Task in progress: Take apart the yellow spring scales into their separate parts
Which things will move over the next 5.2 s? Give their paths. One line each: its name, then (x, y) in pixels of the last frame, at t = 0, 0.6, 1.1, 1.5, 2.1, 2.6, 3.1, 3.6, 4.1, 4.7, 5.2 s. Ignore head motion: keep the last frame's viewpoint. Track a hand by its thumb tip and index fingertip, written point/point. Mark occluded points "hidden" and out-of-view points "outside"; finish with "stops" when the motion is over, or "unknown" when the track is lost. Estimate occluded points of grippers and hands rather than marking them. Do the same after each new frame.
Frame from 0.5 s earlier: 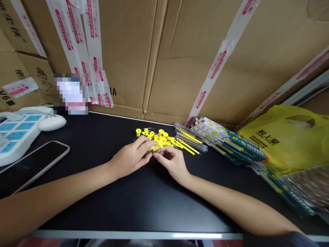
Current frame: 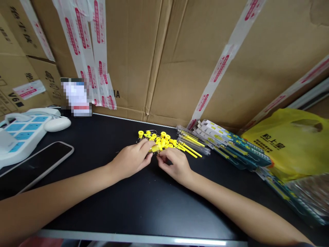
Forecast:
yellow spring scale: (138, 154) (134, 156) (137, 160) (138, 162) (137, 160) (136, 161) (137, 158) (134, 156) (136, 158) stops
left hand: (150, 154)/(155, 145) (151, 157)/(151, 153) (156, 163)/(152, 161) (160, 166)/(149, 165) (158, 164)/(150, 162) (158, 166)/(152, 161) (156, 166)/(152, 158) (156, 168)/(148, 157) (158, 170)/(149, 159) (157, 165)/(150, 159) (159, 169)/(150, 161)

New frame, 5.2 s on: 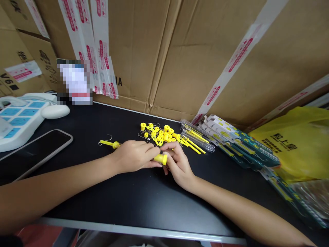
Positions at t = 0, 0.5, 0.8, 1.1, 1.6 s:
yellow spring scale: (137, 152) (133, 146) (132, 146) (132, 146) (137, 147)
left hand: (161, 164)/(152, 155) (155, 150)/(153, 144) (154, 149)/(153, 143) (154, 150)/(154, 145) (157, 158)/(155, 150)
right hand: (166, 153)/(162, 150) (164, 155)/(165, 152) (160, 154)/(158, 155) (160, 158)/(157, 157) (170, 158)/(167, 157)

